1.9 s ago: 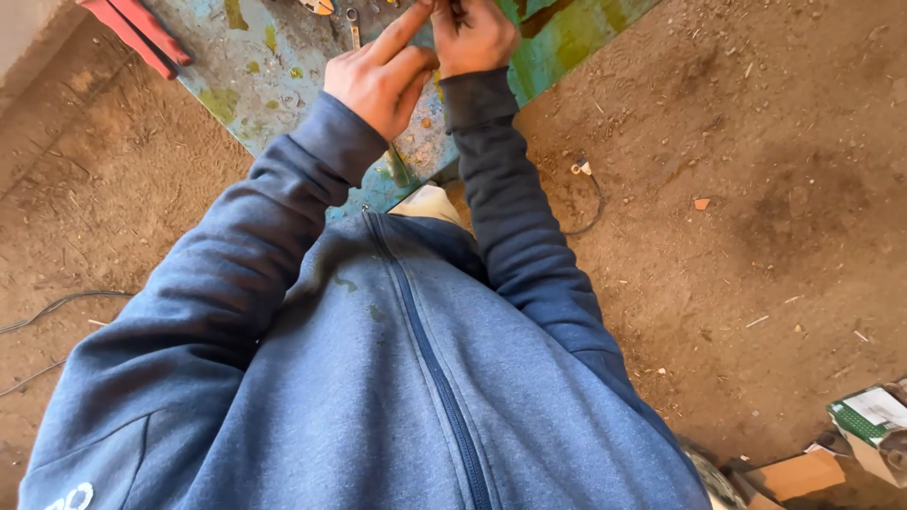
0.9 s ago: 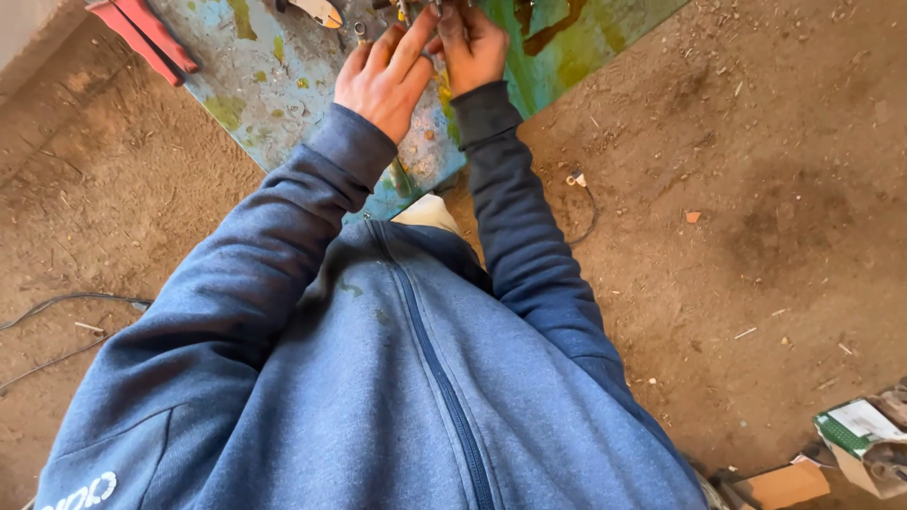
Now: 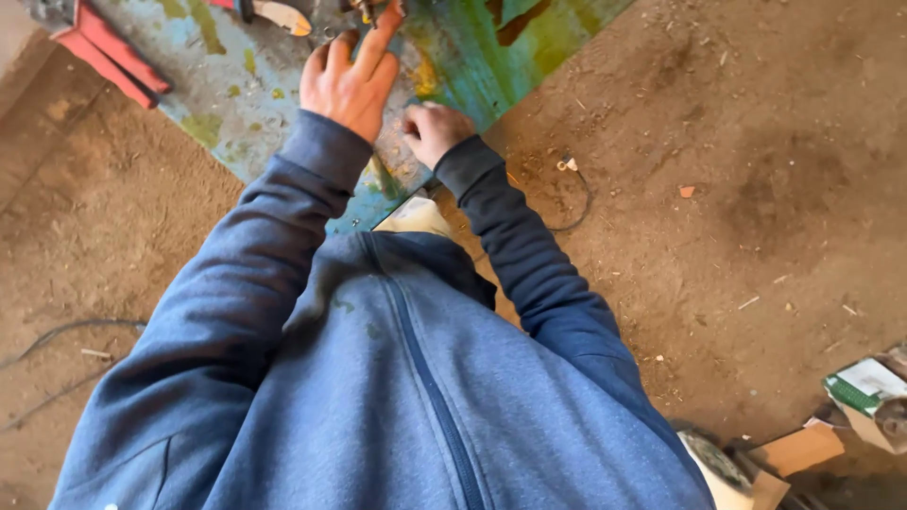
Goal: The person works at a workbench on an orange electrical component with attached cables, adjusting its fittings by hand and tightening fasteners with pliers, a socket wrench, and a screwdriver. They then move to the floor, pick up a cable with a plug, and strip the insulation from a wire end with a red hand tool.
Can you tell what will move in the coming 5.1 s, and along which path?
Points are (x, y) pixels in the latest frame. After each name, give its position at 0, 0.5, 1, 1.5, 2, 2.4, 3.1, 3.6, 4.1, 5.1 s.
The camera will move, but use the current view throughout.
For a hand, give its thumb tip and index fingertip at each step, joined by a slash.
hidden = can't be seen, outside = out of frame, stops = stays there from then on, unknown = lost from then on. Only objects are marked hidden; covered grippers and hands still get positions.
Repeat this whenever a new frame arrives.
left hand: (379, 77)/(378, 67) (381, 69)/(387, 52) (380, 72)/(387, 42) (379, 70)/(386, 44) (385, 65)/(388, 54) (386, 69)/(388, 56) (374, 86)/(395, 27) stops
right hand: (406, 130)/(410, 121) (415, 21)/(422, 8) (401, 25)/(415, 10) (392, 9)/outside (414, 49)/(394, 41) (404, 67)/(387, 53) (411, 40)/(424, 20) (407, 24)/(422, 16) (425, 37)/(422, 19) (423, 10)/(429, 22)

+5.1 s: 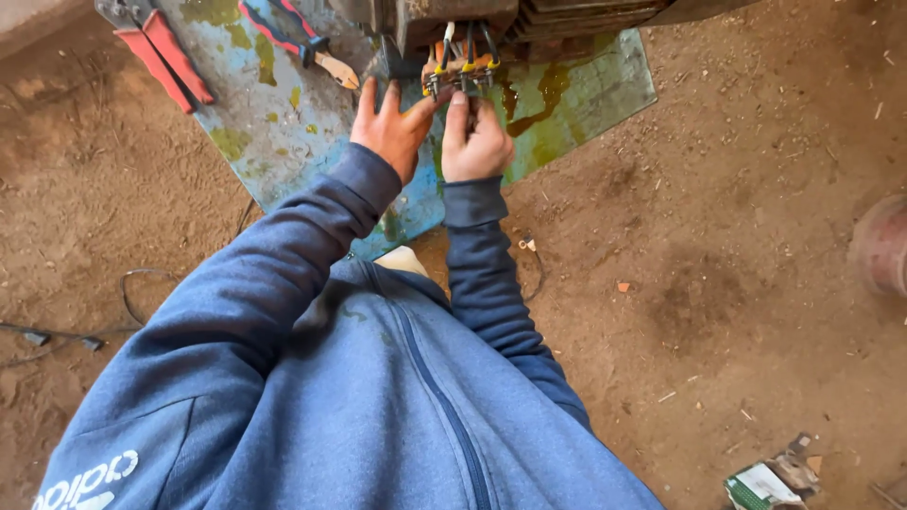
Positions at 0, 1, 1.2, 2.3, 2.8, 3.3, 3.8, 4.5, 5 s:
orange terminal block with wires: (459, 68) (397, 90) (382, 115) (388, 100) (420, 113) (443, 128) (445, 129) (452, 141) (446, 139)
left hand: (413, 135)/(427, 97) (427, 131)/(426, 127) (422, 140)/(422, 128) (408, 150)/(413, 135) (409, 146)/(419, 131) (437, 157)/(439, 143) (439, 164)/(439, 141) (444, 174)/(442, 154) (434, 171)/(437, 157)
right hand: (462, 91)/(463, 101) (414, 113)/(402, 120) (399, 134)/(392, 136) (389, 137)/(408, 139) (411, 145)/(424, 151) (455, 157)/(436, 159) (441, 163)/(451, 165) (449, 170)/(449, 178) (445, 173)/(461, 169)

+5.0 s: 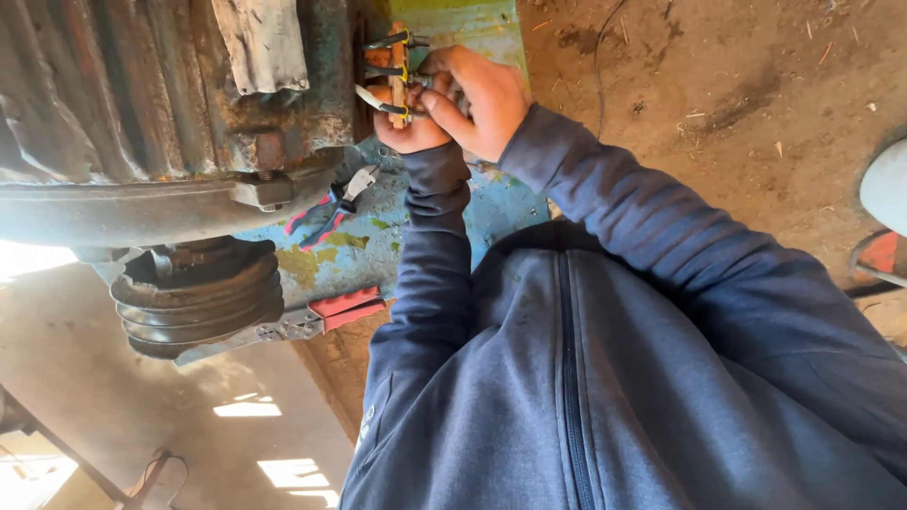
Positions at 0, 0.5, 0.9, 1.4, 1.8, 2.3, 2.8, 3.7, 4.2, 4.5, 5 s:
orange terminal block with wires: (398, 75) (400, 79) (393, 78) (401, 75) (404, 82) (405, 78) (425, 75) (425, 91) (433, 92) (440, 90) (425, 85)
left hand: (413, 88)/(399, 76) (399, 94)/(398, 79) (407, 91)/(400, 83) (412, 92)/(406, 86) (418, 96)/(413, 98) (428, 98)/(399, 82) (428, 89)/(413, 75) (417, 96)/(427, 76) (406, 96)/(435, 83) (438, 98)/(449, 76) (432, 91)/(442, 72)
right hand: (431, 86)/(433, 61) (424, 85)/(441, 86) (423, 86)/(430, 67) (428, 56)/(424, 85) (429, 98)/(437, 83) (433, 71)/(432, 94) (442, 96)/(450, 76) (441, 102)/(451, 81) (453, 102)/(468, 86) (453, 92)/(457, 106) (443, 104)/(460, 88)

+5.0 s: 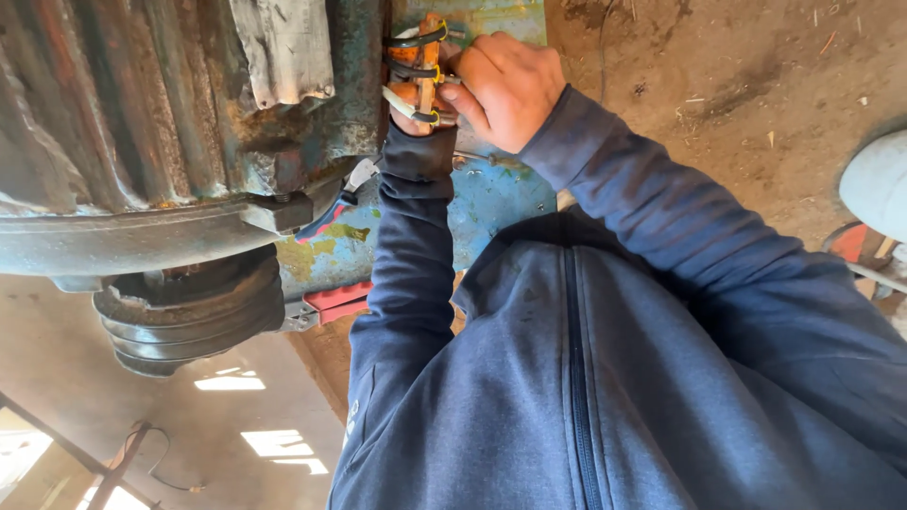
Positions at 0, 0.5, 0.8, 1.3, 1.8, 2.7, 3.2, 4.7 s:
T-handle socket wrench: hidden hidden hidden hidden hidden hidden outside (727, 364)
orange terminal block with wires: (428, 72) (447, 45) (398, 38) outside stops
left hand: (437, 73)/(448, 51) (430, 45)/(455, 31) (408, 69)/(427, 52) (337, 348)/(338, 342) (392, 341)/(393, 335) (370, 423)/(361, 420) (349, 438)/(347, 430) (652, 278)/(645, 263)
right hand: (448, 95)/(467, 76) (470, 26)/(469, 59) (458, 24)/(454, 85) (386, 210)/(392, 215) outside (323, 267)/(328, 245) (53, 184)/(52, 147) (693, 343)/(663, 338)

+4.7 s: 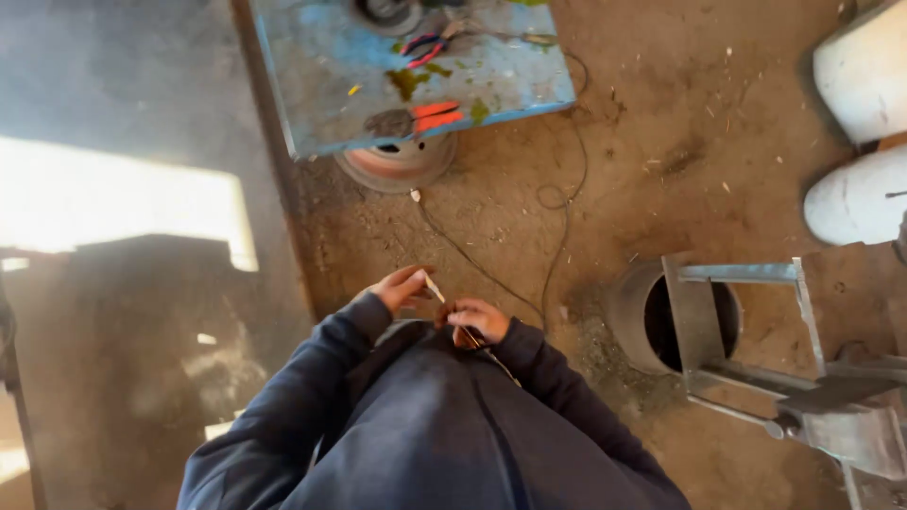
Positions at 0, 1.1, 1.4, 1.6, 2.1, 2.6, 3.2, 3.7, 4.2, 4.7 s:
T-handle socket wrench: (456, 320) (492, 84) (481, 83) (490, 78) (502, 64) (496, 66) (497, 69) (497, 71) (493, 65) (489, 64)
left hand: (420, 275)/(432, 272) (479, 65)/(476, 55) (468, 63)/(462, 51) (474, 61)/(473, 48) (495, 50)/(496, 41) (485, 53)/(492, 46) stops
right hand: (453, 317)/(440, 320) (548, 94)/(532, 66) (541, 88)/(519, 62) (546, 77)/(523, 59) (551, 50)/(531, 38) (546, 50)/(534, 74) (546, 51)/(530, 75) (554, 48)/(545, 77) (547, 50)/(550, 79) (548, 41)/(548, 73)

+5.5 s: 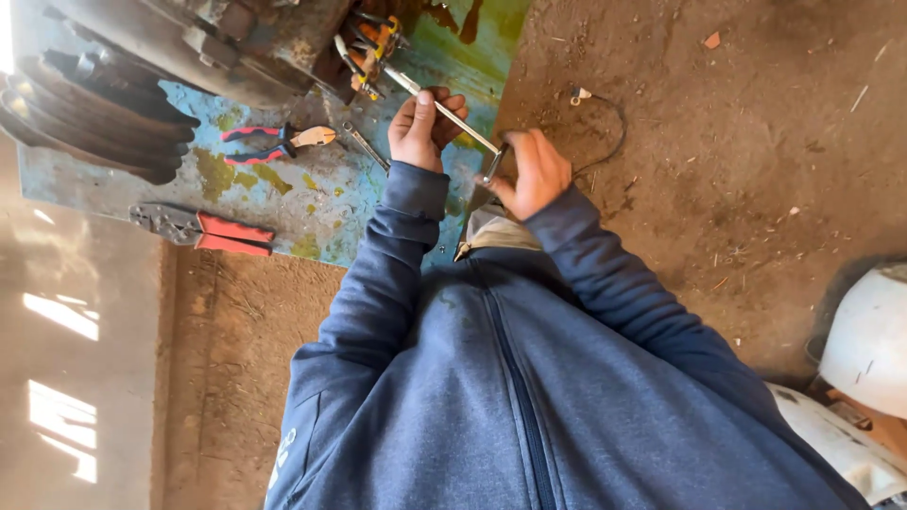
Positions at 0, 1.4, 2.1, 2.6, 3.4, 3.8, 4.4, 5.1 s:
T-handle socket wrench: (451, 116) (452, 106) (450, 101) (451, 96) (458, 106) (457, 105) (457, 102) (450, 107)
left hand: (423, 95)/(443, 92) (453, 99)/(474, 95) (450, 91)/(468, 89) (442, 94)/(465, 92) (440, 87)/(458, 84) (435, 88)/(452, 85) (438, 88)/(449, 84) (448, 98)/(460, 92)
right hand: (503, 151)/(515, 150) (488, 152)/(513, 129) (512, 121)/(497, 160) (514, 133)/(508, 168) (500, 153)/(507, 148) (513, 159)/(528, 139) (516, 135)/(502, 154) (525, 131)/(504, 167)

